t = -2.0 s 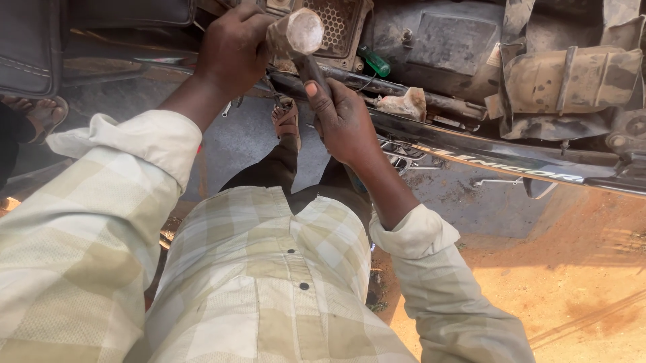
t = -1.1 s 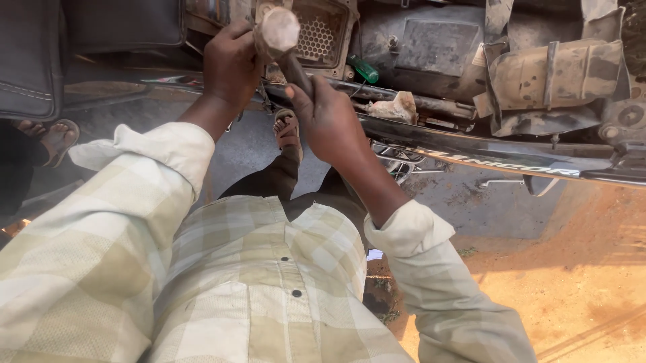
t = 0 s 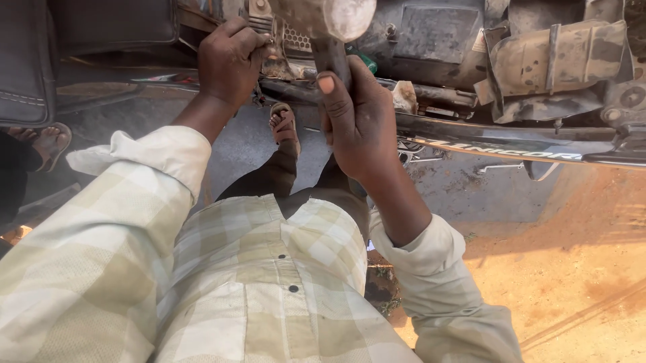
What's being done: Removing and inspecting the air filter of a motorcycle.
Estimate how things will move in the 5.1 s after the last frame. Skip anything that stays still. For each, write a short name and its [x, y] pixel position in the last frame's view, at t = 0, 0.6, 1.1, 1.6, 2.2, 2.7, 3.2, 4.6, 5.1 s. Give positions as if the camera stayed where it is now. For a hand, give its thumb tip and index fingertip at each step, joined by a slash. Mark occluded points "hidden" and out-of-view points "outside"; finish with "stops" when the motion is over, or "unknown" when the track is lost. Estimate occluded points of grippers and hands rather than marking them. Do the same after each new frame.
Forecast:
short sledge hammer with dark handle: [329, 45] [367, 161] [367, 158] [361, 179] [360, 175] [363, 174] [367, 177] [364, 105] [377, 122]
thin pointed stick: [270, 41] hidden hidden [274, 69] [281, 43] [273, 41] hidden [277, 48] hidden
left hand: [275, 46]/[264, 42] [263, 84]/[265, 75] [264, 81]/[257, 86] [280, 76]/[282, 86] [264, 84]/[259, 80] [272, 75]/[264, 73] [274, 59]/[273, 55] [268, 41]/[276, 35] [274, 34]/[283, 29]
right hand: [322, 85]/[321, 92] [365, 176]/[356, 185] [366, 172]/[359, 186] [355, 182]/[350, 196] [356, 185]/[352, 201] [360, 188]/[355, 201] [364, 190]/[360, 203] [362, 123]/[358, 133] [377, 133]/[366, 146]

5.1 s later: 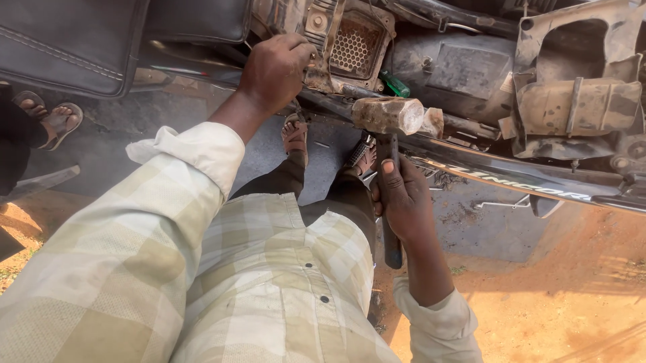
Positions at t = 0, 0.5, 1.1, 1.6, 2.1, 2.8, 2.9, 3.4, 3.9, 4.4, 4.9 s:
short sledge hammer with dark handle: [389, 149] [389, 153] [381, 138] [323, 90] [329, 69] [345, 85] [318, 85] [371, 174] [361, 183] [361, 96] [376, 105]
thin pointed stick: hidden hidden hidden hidden [299, 62] [301, 65] [298, 69] [281, 90] [299, 63] [293, 70] [286, 78]
left hand: [302, 55]/[311, 51] [299, 53]/[310, 48] [301, 59]/[310, 55] [294, 60]/[301, 52] [296, 62]/[301, 56] [300, 63]/[300, 56] [298, 65]/[298, 59] [282, 95]/[277, 89] [305, 65]/[295, 62] [303, 59]/[309, 54] [303, 64]/[309, 59]
right hand: [388, 160]/[375, 171] [387, 160]/[375, 170] [381, 150]/[370, 161] [327, 112]/[341, 110] [334, 97]/[343, 99] [331, 114]/[336, 108] [325, 112]/[336, 110] [368, 186]/[364, 197] [357, 199]/[354, 210] [352, 124]/[358, 130] [356, 144]/[357, 135]

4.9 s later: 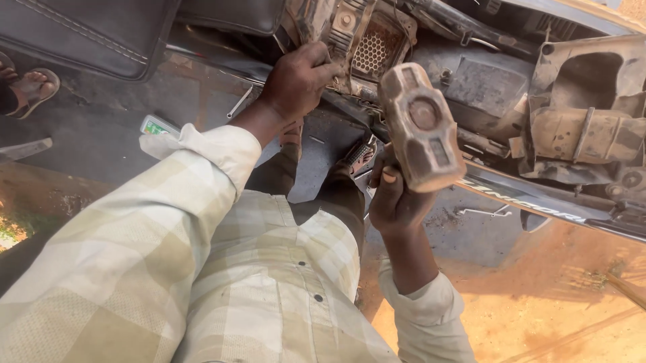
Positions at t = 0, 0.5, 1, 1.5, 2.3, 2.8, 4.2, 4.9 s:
short sledge hammer with dark handle: [419, 136] [364, 179] [476, 124] [538, 139] [501, 114] stops
thin pointed stick: [320, 91] [314, 100] [341, 165] [325, 191] [446, 144] hidden hidden hidden
left hand: [330, 74]/[337, 71] [315, 97]/[318, 93] [337, 170]/[343, 160] [320, 198]/[325, 191] [384, 182]/[390, 153] [360, 193]/[365, 172] [313, 202]/[316, 188] [305, 205]/[311, 189]
right hand: [389, 167]/[386, 156] [353, 192]/[355, 189] [454, 132]/[478, 112] [523, 147]/[545, 126] [447, 161]/[443, 157] outside [334, 47]/[332, 27] [344, 55]/[341, 43]

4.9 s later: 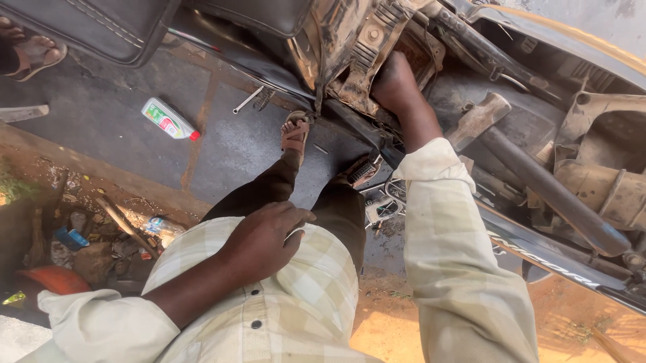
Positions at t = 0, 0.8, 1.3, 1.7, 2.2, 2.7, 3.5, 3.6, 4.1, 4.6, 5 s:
thin pointed stick: hidden hidden hidden hidden hidden hidden outside [541, 241] [306, 93] hidden hidden
left hand: [299, 233]/[309, 217] [309, 236]/[316, 221] [305, 227]/[312, 212] [312, 213]/[319, 199] [324, 219]/[331, 205] [319, 220]/[330, 203] [332, 223]/[342, 202] [360, 239]/[372, 202] [321, 95]/[327, 81] [342, 70]/[355, 72] [344, 62]/[358, 64]
right hand: [364, 74]/[364, 61] [359, 69]/[362, 49] [360, 79]/[367, 58] [380, 101]/[369, 90] [398, 93]/[391, 80] [460, 242]/[471, 227] [635, 301]/outside [529, 275]/[532, 261] [410, 218]/[425, 185] [382, 232]/[390, 206] [367, 234]/[376, 208]

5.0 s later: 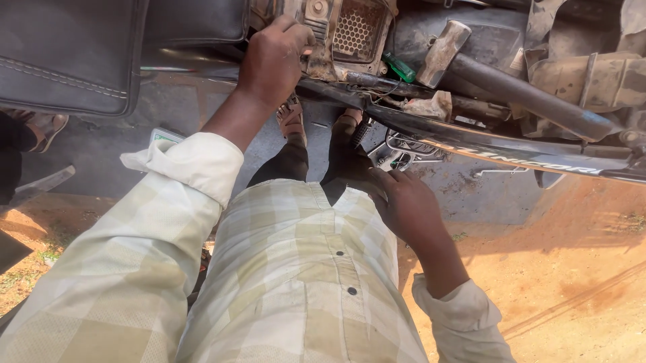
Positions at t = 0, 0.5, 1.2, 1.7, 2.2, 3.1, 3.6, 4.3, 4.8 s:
short sledge hammer with dark handle: [500, 85] [500, 85] [486, 87] [324, 104] [326, 107] [303, 85] [293, 86] [335, 101] [381, 195]
thin pointed stick: hidden hidden hidden hidden [297, 67] hidden hidden [288, 65] [255, 157]
left hand: [299, 41]/[311, 39] [307, 47]/[311, 47] [304, 46]/[314, 50] [307, 44]/[309, 47] [308, 60]/[304, 57] [313, 58]/[310, 50] [309, 54]/[305, 54] [304, 61]/[302, 55] [271, 159]/[273, 149]
right hand: [372, 194]/[373, 168] [371, 178]/[376, 158] [456, 75]/[483, 71] [325, 96]/[342, 99] [334, 105]/[341, 113] [335, 96]/[335, 95] [323, 90]/[335, 99] [368, 98]/[370, 116] [382, 209]/[397, 215]

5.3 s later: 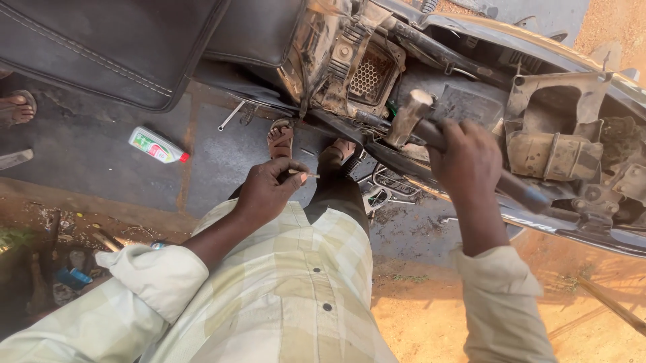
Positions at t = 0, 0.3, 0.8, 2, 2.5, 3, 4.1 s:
short sledge hammer with dark handle: [446, 144] [458, 110] [455, 136] [455, 136] [455, 136] hidden hidden
thin pointed stick: [304, 174] [283, 178] [346, 173] [369, 152] [369, 152] hidden hidden
rectangular pleated air filter: hidden hidden outside outside [239, 118] [328, 178] [485, 323]
left hand: [305, 176]/[303, 176] [293, 186]/[294, 174] [351, 219]/[360, 188] [109, 69]/outside unknown
right hand: [427, 145]/[438, 127] [437, 115]/[446, 96] [382, 147]/[376, 137] [402, 191]/[402, 184] [347, 255]/[352, 253] [322, 291]/[322, 289] [444, 323]/[438, 314]

